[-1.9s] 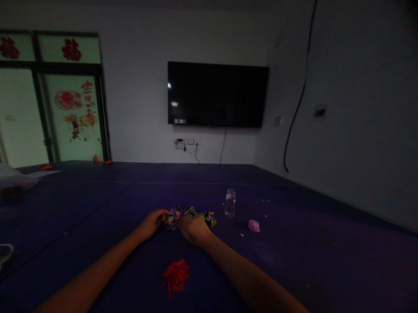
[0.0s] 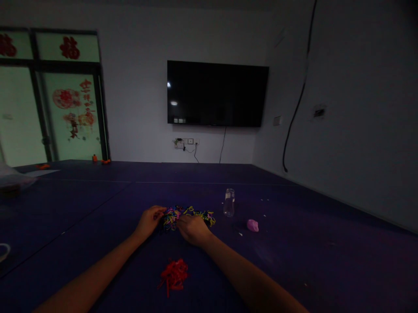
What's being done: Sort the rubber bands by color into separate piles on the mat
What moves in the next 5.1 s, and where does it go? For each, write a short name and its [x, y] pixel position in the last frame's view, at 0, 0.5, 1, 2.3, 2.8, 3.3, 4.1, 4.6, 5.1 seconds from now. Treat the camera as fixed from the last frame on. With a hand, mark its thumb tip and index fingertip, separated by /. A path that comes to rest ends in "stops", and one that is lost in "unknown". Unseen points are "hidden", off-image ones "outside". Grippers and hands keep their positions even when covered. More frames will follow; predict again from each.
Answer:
small bunch of red rubber bands: hidden [159, 216] [159, 216] [158, 216] [157, 214] [169, 216] [174, 223] [180, 252] hidden
left hand: [162, 215]/[168, 211] [164, 217]/[168, 211] [163, 216]/[168, 212] [163, 218]/[165, 218] [161, 214]/[164, 212] [174, 217]/[175, 215] [174, 214]/[176, 216] [187, 232]/[189, 248] [181, 215]/[183, 226]
right hand: [179, 227]/[179, 229] [179, 227]/[179, 229] [179, 227]/[179, 228] [179, 227]/[179, 229] [180, 226]/[180, 228] [179, 224]/[175, 223] [181, 222]/[174, 218] [187, 213]/[182, 209] [184, 215]/[180, 211]

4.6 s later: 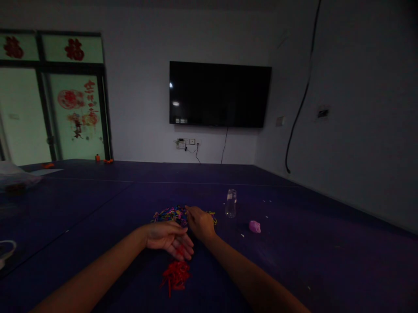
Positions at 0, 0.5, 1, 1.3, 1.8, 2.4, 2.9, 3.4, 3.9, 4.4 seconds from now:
left hand: [189, 232]/[191, 248] [183, 215]/[185, 226] [167, 219]/[168, 220] [167, 219]/[169, 222] [167, 218]/[169, 222] [164, 213]/[169, 212] [182, 251]/[183, 245] [176, 216]/[179, 218] [169, 220]/[177, 216] [169, 220]/[174, 217]
right hand: [189, 213]/[184, 209] [186, 215]/[182, 211] [185, 217]/[181, 214] [185, 218]/[180, 214] [184, 219]/[180, 214] [185, 219]/[180, 215] [188, 214]/[185, 214] [187, 214]/[185, 214] [177, 230]/[172, 220] [181, 222]/[183, 226]

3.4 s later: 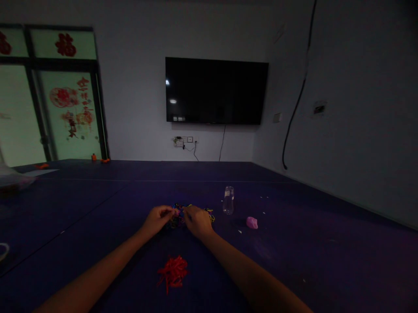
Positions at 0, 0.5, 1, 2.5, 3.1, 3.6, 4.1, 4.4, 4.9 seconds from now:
left hand: [174, 214]/[176, 216] [167, 219]/[175, 214] [167, 219]/[172, 215] [171, 218]/[173, 213] [168, 214]/[171, 216] [166, 217]/[171, 214] [169, 216]/[177, 213] [173, 220]/[183, 216] [168, 214]/[175, 211]
right hand: [185, 212]/[183, 212] [175, 228]/[170, 218] [179, 220]/[181, 224] [180, 220]/[182, 224] [180, 220]/[183, 224] [180, 220]/[183, 224] [181, 220]/[182, 223] [183, 218]/[179, 213] [186, 215]/[187, 219]

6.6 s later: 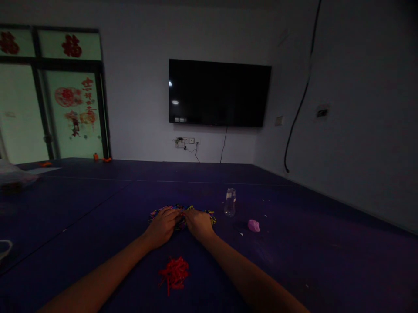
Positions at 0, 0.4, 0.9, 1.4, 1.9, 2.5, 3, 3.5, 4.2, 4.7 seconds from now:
small bunch of red rubber bands: hidden hidden [199, 205] [193, 210] stops
left hand: [171, 225]/[184, 220] [175, 220]/[178, 212] [176, 209]/[177, 213] [169, 215]/[168, 221] [173, 217]/[177, 216] [174, 216]/[176, 214] [174, 215]/[178, 213] [181, 220]/[186, 216] [176, 213]/[180, 209] [178, 215]/[180, 213]
right hand: [186, 217]/[184, 216] [190, 216]/[191, 218] [201, 206]/[200, 209] [194, 212]/[194, 214] [193, 214]/[193, 216] [194, 214]/[193, 216] [193, 214]/[193, 216] [189, 213]/[187, 214] [194, 210]/[194, 214] [191, 210]/[193, 216]

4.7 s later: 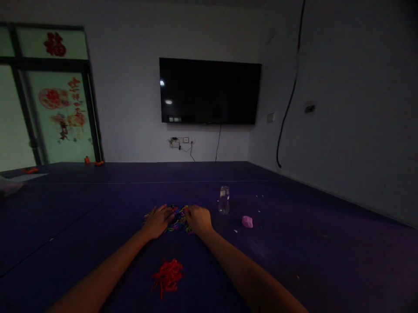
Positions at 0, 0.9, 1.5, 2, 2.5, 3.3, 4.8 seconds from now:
small bunch of red rubber bands: [186, 210] [184, 211] [184, 211] [185, 212] [184, 211] [175, 216] [185, 210]
left hand: [173, 215]/[175, 213] [174, 217]/[178, 212] [170, 212]/[172, 210] [168, 209]/[171, 212] [169, 211]/[173, 215] [170, 207]/[175, 217] [165, 214]/[167, 209]
right hand: [186, 210]/[188, 215] [185, 212]/[188, 216] [185, 213]/[187, 217] [185, 213]/[187, 217] [184, 213]/[187, 216] [178, 218]/[176, 216] [186, 212]/[186, 214]

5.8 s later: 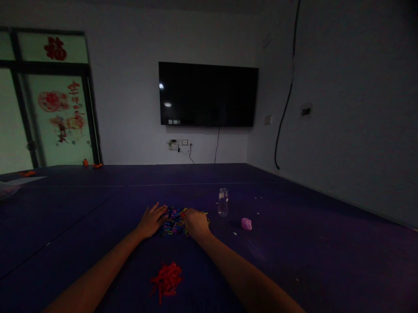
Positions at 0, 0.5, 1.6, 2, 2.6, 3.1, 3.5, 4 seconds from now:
small bunch of red rubber bands: [184, 215] [184, 216] [183, 216] [181, 215] [175, 218] stops
left hand: [168, 216]/[169, 210] [167, 217]/[170, 220] [167, 220]/[172, 219] [167, 220]/[172, 219] [164, 225]/[175, 222] [171, 224]/[176, 224] [147, 212]/[150, 212] [150, 216]/[157, 216]
right hand: [185, 217]/[185, 219] [184, 216]/[185, 220] [185, 217]/[185, 220] [184, 217]/[182, 218] [179, 221]/[176, 221] [180, 222]/[179, 223] stops

